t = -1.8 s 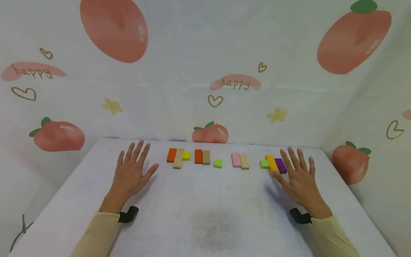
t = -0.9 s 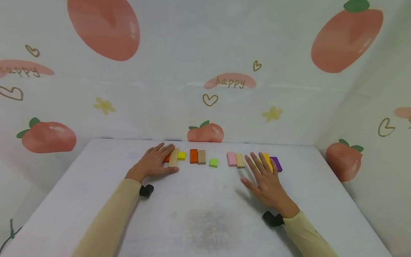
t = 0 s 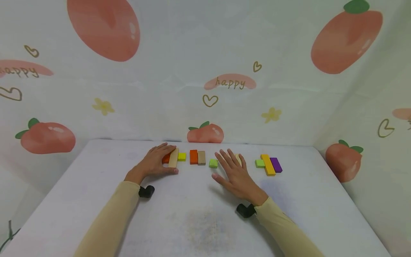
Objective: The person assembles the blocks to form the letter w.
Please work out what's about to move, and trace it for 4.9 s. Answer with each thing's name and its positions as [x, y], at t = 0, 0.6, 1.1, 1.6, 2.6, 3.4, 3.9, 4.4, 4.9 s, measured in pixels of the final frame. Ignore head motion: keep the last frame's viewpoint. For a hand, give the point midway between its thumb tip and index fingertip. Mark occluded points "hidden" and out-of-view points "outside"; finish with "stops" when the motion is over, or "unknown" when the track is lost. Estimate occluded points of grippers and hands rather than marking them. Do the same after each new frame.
long pale wooden block: [173, 158] [158, 159] [143, 165] [147, 170] [172, 184] [178, 196] [179, 191] [182, 196] [184, 196]
orange rectangular block: [166, 158] [166, 158] [166, 158] [166, 157] [199, 190] [200, 191] [203, 187] [203, 184] [198, 173]
left hand: [174, 160] [159, 161] [143, 166] [147, 172] [174, 185] [179, 198] [180, 193] [182, 199] [182, 213]
right hand: [212, 165] [177, 159] [165, 157] [165, 158] [195, 193] [196, 194] [199, 189] [200, 187] [195, 176]

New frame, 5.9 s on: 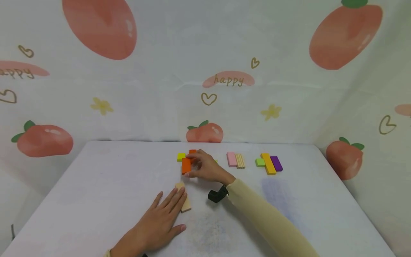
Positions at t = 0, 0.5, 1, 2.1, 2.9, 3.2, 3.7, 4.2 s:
orange rectangular block: [186, 166] [179, 172] stops
yellow square block: [181, 156] [181, 156] [181, 156] [181, 156] [190, 170] [198, 198] [198, 210] [197, 210]
right hand: [183, 167] [176, 174] [174, 176] [175, 164] [185, 174] [193, 202] [192, 215] [192, 215]

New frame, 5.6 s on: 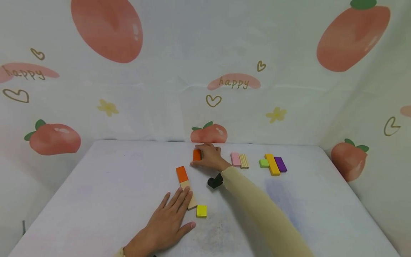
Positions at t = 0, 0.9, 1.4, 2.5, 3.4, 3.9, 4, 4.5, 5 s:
orange rectangular block: [197, 155] [203, 168] [215, 191] [214, 196] stops
short plain wooden block: [205, 157] [205, 157] [205, 157] [205, 157] [205, 157] [205, 157] [205, 157] [206, 158] [215, 165]
right hand: [191, 156] [197, 171] [209, 193] [209, 199] [210, 191] [205, 158] [204, 156] [203, 158] [210, 167]

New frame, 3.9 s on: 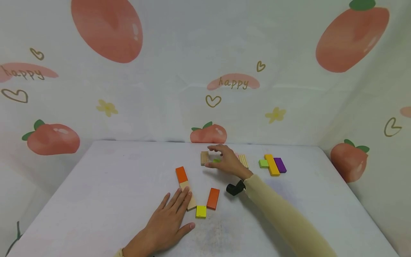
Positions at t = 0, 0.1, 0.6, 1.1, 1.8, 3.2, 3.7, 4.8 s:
short plain wooden block: [205, 158] [205, 158] [205, 158] [215, 166] [219, 178] stops
green square block: [216, 161] [216, 161] [216, 161] [216, 161] [216, 161] [216, 161] [216, 161] [229, 170]
right hand: [205, 158] [203, 157] [202, 158] [210, 167] [215, 180] [215, 180] [216, 176] [227, 172]

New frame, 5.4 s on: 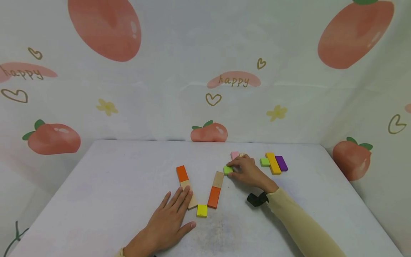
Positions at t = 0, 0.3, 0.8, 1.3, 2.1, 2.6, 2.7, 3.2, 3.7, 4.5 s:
pink rectangular block: [235, 155] [235, 155] [236, 159] [239, 159] [240, 159] [242, 183] [242, 183] [240, 181] stops
striped wooden block: [246, 159] [246, 159] [246, 159] [246, 159] [246, 159] [246, 159] [246, 159] [246, 159] [246, 159] [251, 181]
right hand: [227, 173] [229, 168] [234, 160] [236, 160] [237, 160] [238, 184] [238, 186] [236, 185] [238, 179] [247, 184]

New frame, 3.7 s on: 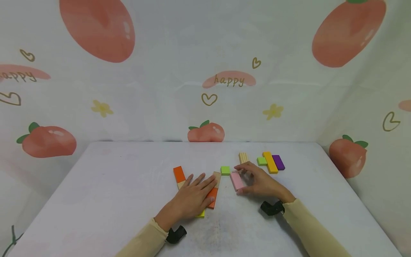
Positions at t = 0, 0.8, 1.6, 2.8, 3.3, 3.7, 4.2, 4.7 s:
striped wooden block: [243, 157] [248, 181] [244, 199] stops
green square block: [262, 161] [262, 161] [262, 161] [262, 161] [262, 161] [262, 161] [261, 161] [257, 183]
right hand: [235, 179] [244, 184] [240, 201] [239, 203] [240, 199] [258, 170] [260, 162] [256, 186]

